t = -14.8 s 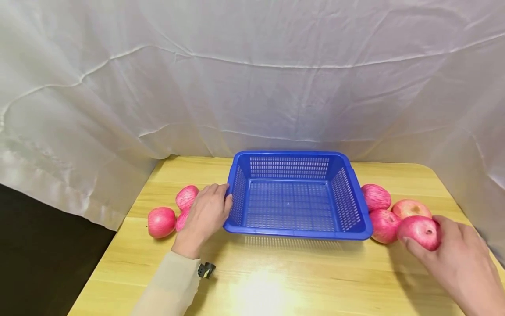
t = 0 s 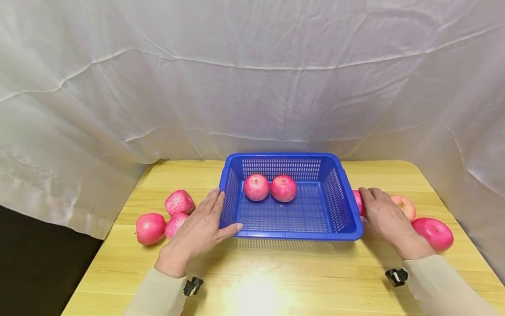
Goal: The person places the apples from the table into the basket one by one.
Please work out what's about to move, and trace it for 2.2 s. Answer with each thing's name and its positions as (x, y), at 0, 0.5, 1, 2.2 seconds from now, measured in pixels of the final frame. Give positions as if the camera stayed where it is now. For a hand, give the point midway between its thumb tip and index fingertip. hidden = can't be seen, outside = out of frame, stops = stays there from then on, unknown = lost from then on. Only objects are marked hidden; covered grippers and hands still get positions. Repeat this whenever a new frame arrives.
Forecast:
streaked pink-red apple: (363, 203) (364, 204) (364, 200) (341, 167)
right hand: (360, 201) (359, 202) (360, 201) (341, 167)

